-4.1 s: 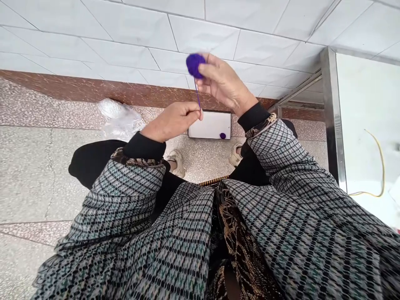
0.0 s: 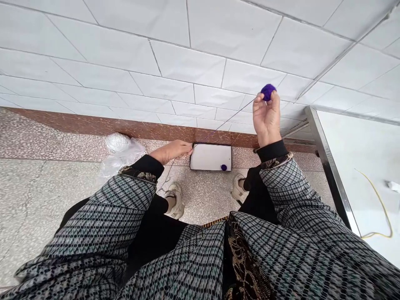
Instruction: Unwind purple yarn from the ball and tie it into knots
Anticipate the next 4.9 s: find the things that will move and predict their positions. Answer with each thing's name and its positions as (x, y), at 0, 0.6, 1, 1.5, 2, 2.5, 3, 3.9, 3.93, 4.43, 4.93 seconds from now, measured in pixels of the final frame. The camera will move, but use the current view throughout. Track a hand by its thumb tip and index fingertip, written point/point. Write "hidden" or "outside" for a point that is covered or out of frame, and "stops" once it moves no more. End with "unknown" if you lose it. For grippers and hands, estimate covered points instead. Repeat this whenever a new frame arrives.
purple yarn ball: (268, 92) (213, 120) (223, 123) (219, 138) (214, 130) (221, 125) (231, 108) (235, 128) (237, 126) (313, 88) (280, 99)
left hand: (194, 151)/(187, 155) (208, 131)/(210, 136) (211, 152)/(211, 159) (197, 137)/(199, 139) (207, 133)/(201, 145) (203, 137)/(201, 143) (210, 143)/(206, 149) (206, 136)/(203, 141) (205, 137)/(202, 140) (195, 143)/(189, 147) unknown
right hand: (267, 82)/(259, 86) (207, 115)/(213, 117) (220, 124)/(222, 118) (220, 142)/(215, 139) (213, 134)/(210, 125) (217, 131)/(215, 121) (223, 112)/(226, 109) (234, 126)/(225, 125) (237, 124)/(228, 122) (315, 93)/(314, 91) (281, 102)/(280, 101)

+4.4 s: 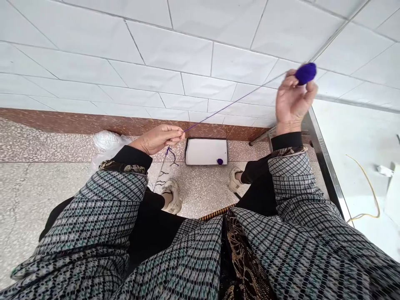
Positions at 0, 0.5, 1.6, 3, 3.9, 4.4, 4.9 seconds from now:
purple yarn ball: (306, 73) (272, 86) (227, 96) (220, 97) (290, 76) (250, 86) (229, 103)
right hand: (308, 79)/(306, 76) (273, 90)/(272, 88) (228, 98)/(220, 96) (217, 102)/(219, 99) (292, 80)/(293, 77) (248, 78)/(242, 88) (228, 95)/(226, 100)

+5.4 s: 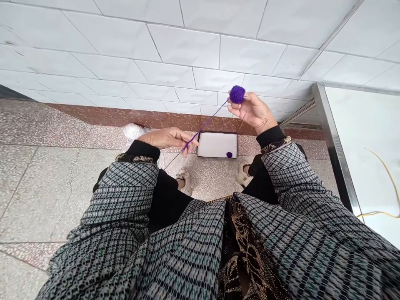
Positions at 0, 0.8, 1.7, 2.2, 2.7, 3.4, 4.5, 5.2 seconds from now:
purple yarn ball: (237, 94) (230, 96) (243, 89) (238, 92) (225, 113) (209, 130) (234, 122) (264, 95)
left hand: (190, 150)/(196, 144) (180, 110)/(179, 112) (197, 126)/(196, 124) (201, 122)/(200, 129) (192, 118)/(192, 120) (194, 120)/(195, 122) (183, 120)/(182, 122) unknown
right hand: (239, 82)/(237, 90) (230, 91)/(233, 94) (246, 84)/(246, 89) (238, 84)/(240, 90) (209, 107)/(213, 113) (197, 127)/(198, 131) (220, 120)/(214, 117) (253, 78)/(251, 89)

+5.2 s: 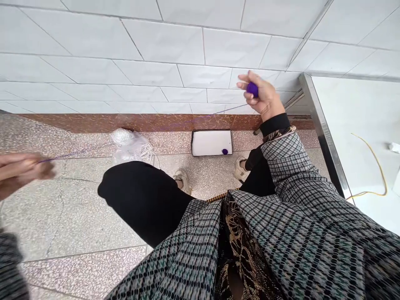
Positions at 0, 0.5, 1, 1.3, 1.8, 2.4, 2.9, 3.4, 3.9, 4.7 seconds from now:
purple yarn ball: (252, 89) (270, 74) (204, 104) (192, 99) (186, 101) (205, 92) (203, 108) (197, 91) (207, 86) (199, 129)
right hand: (240, 72)/(240, 83) (279, 40)/(260, 64) (203, 70)/(190, 91) (196, 79)/(190, 92) (179, 96)/(186, 101) (203, 87)/(209, 89) (203, 113)/(201, 105) (193, 96)/(196, 93) (202, 80)/(204, 87) (200, 130)/(195, 124)

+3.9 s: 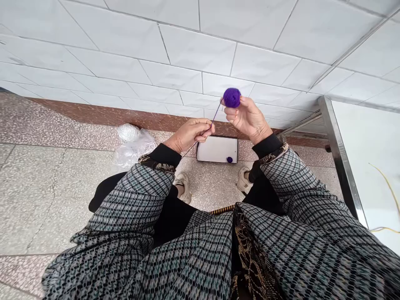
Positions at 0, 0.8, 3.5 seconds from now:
purple yarn ball: (232, 97) (216, 139) (264, 79)
left hand: (213, 129)/(212, 132) (200, 126)/(200, 130) unknown
right hand: (229, 91)/(227, 97) (217, 140)/(212, 133) (262, 82)/(252, 78)

